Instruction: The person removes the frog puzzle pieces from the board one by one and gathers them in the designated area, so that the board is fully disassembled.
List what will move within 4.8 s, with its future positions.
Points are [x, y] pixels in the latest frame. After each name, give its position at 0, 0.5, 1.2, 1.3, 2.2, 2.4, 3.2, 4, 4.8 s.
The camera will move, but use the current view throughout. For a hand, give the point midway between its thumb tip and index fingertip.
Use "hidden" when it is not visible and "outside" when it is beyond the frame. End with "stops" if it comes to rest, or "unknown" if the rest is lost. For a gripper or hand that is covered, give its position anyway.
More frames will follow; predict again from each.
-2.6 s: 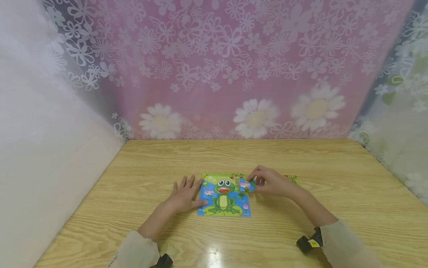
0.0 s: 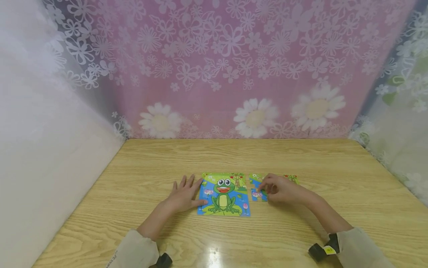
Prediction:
puzzle piece with frog mouth: [224, 192] [224, 192] [224, 191] [223, 191] [224, 191] [226, 190] [256, 185] [278, 192] [279, 195]
right hand: [267, 193] [245, 189] [228, 193] [228, 193] [229, 192] [230, 191] [262, 185] [284, 191] [285, 196]

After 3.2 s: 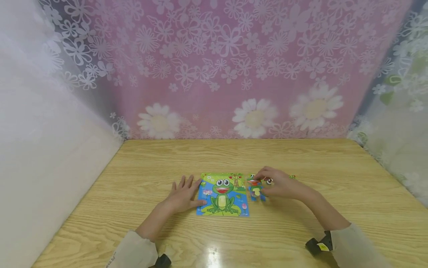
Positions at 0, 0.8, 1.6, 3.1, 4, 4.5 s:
puzzle piece with frog mouth: [255, 185] [277, 192] [278, 194] [278, 195] hidden hidden
right hand: [261, 185] [283, 191] [284, 195] [283, 194] [244, 190] [239, 192]

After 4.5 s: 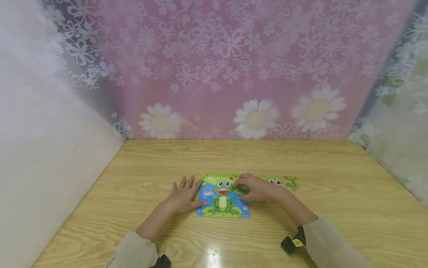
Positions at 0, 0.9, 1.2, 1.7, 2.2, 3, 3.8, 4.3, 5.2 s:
puzzle piece with pond and grassy bank: [241, 193] [240, 193] [240, 193] [242, 191] [254, 190] [286, 189] [300, 196] stops
right hand: [240, 193] [240, 193] [240, 193] [242, 190] [256, 188] [290, 187] [304, 197] stops

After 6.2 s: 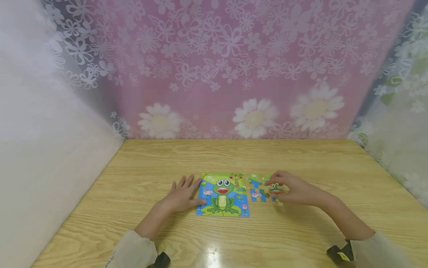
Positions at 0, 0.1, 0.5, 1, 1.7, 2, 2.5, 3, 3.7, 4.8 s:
corner puzzle piece with small lotus and frog foot: [207, 208] [207, 208] [207, 208] [207, 208] [207, 206] [207, 205] [207, 203] [207, 203] [227, 199] [263, 213]
right hand: [274, 190] [266, 189] [235, 192] [217, 196] [215, 202] [215, 201] [215, 200] [216, 199] [234, 194] [267, 209]

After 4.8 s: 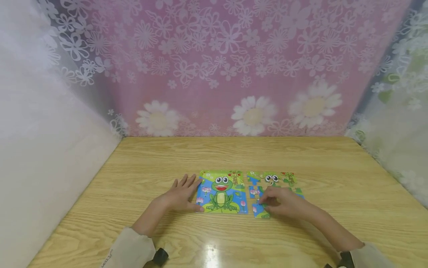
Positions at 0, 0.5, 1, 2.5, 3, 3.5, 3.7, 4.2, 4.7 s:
right hand: [266, 206] [266, 206] [267, 206] [228, 201] [228, 203] [228, 201] [228, 201] [230, 200] [232, 197]

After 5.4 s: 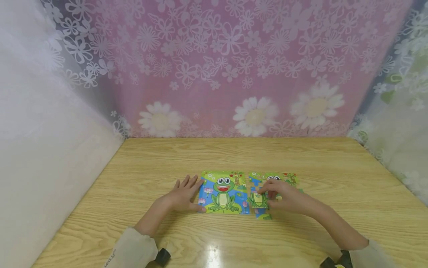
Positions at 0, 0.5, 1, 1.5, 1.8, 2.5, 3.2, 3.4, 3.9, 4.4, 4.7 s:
puzzle piece with frog belly: [259, 200] [280, 205] [284, 211] [283, 211] [283, 211] [282, 215] stops
corner puzzle piece with pink bud: [241, 205] [241, 205] [241, 205] [241, 205] [241, 205] [241, 205] [240, 205] [241, 205] [241, 204] [246, 198] [259, 195]
right hand: [267, 197] [289, 203] [293, 208] [292, 209] [292, 209] [259, 201] [243, 203] [243, 203] [243, 203] [249, 198] [264, 195]

